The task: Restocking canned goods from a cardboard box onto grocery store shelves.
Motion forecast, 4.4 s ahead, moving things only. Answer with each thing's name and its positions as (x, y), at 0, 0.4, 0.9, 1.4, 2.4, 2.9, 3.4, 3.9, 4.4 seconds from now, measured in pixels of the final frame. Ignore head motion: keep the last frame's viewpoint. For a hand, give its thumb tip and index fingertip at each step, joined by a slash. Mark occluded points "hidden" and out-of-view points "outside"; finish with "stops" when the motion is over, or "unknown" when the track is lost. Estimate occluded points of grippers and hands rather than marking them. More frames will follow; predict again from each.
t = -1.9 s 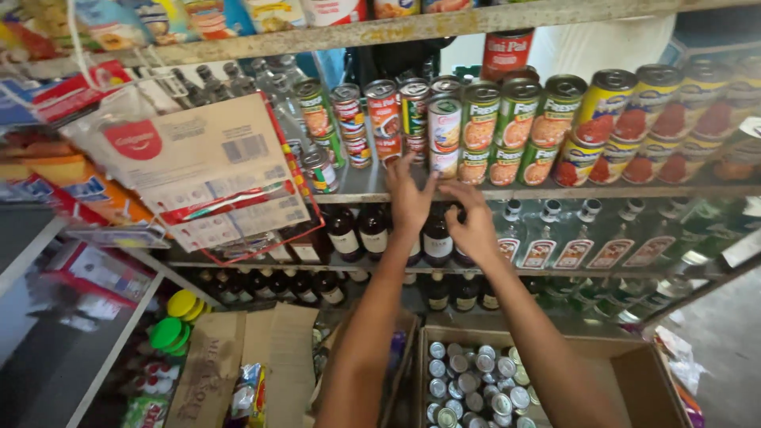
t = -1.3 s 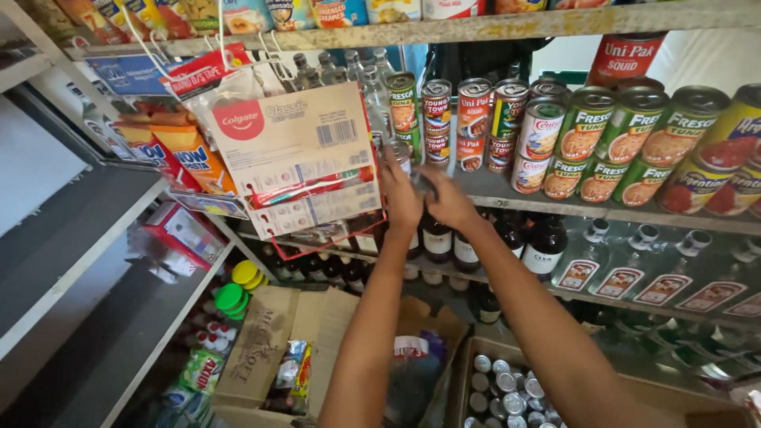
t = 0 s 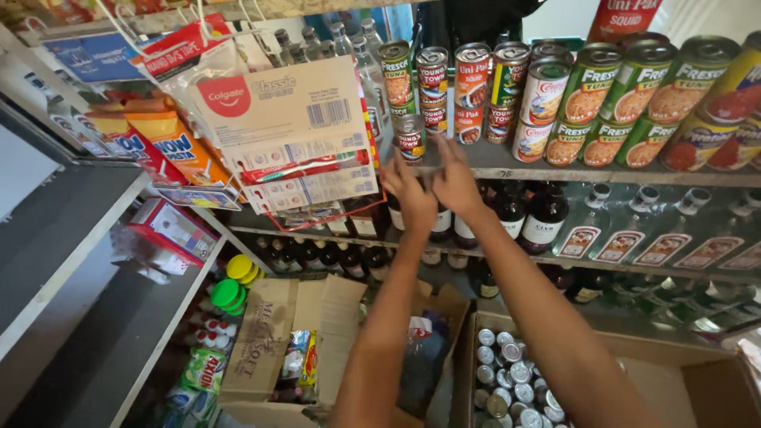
red Young's Town can: hidden hidden hidden (585, 360) (585, 360) (585, 360) (585, 360) (585, 360) (578, 341)
orange-labeled can with silver lid: hidden hidden hidden (531, 427) (549, 419) (546, 421) (547, 416) (555, 405) (555, 405)
small can with gold lid: hidden hidden hidden (497, 412) (517, 403) (528, 394) (526, 381) (526, 377) hidden
left hand: (429, 172)/(397, 149) (487, 266)/(467, 241) (546, 403)/(544, 378) outside outside/(518, 407) (527, 392)/(520, 379) (530, 384)/(525, 364) (534, 390)/(529, 365) (539, 381)/(540, 362)
right hand: (437, 171)/(435, 132) (479, 260)/(468, 232) (568, 409)/(560, 385) outside outside/(557, 407) (553, 419)/(553, 402) (552, 416)/(558, 400) (552, 418)/(554, 391) (563, 358)/(559, 331)

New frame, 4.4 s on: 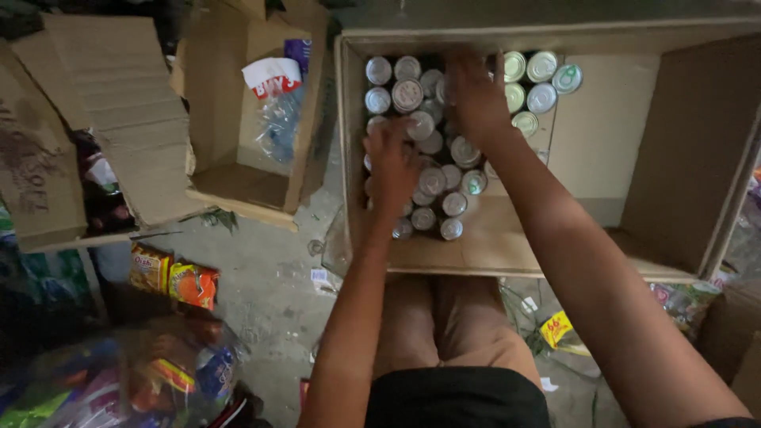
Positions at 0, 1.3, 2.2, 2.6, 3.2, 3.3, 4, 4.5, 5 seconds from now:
left hand: (412, 150)/(412, 122) (498, 382)/(434, 263) unknown
right hand: (454, 102)/(449, 56) (490, 391)/(492, 305) unknown

